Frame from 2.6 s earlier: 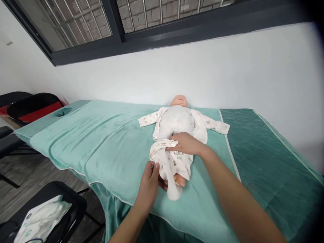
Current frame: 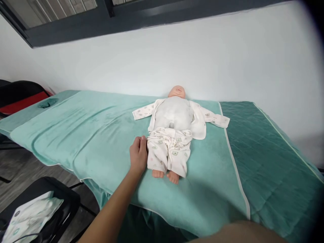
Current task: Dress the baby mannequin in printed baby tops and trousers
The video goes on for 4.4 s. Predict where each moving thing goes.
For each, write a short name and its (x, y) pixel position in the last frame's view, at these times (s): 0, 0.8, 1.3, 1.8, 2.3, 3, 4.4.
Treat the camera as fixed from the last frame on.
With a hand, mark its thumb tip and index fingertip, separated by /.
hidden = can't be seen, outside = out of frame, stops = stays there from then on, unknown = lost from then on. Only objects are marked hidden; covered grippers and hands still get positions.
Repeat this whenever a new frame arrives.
white printed baby top: (177, 115) (177, 115) (174, 114) stops
left hand: (144, 137)/(143, 148) (141, 133)/(143, 139) (154, 123)/(153, 120) (139, 118)/(141, 117) (134, 125)/(134, 117) (156, 135)/(158, 133) (154, 138)/(151, 138)

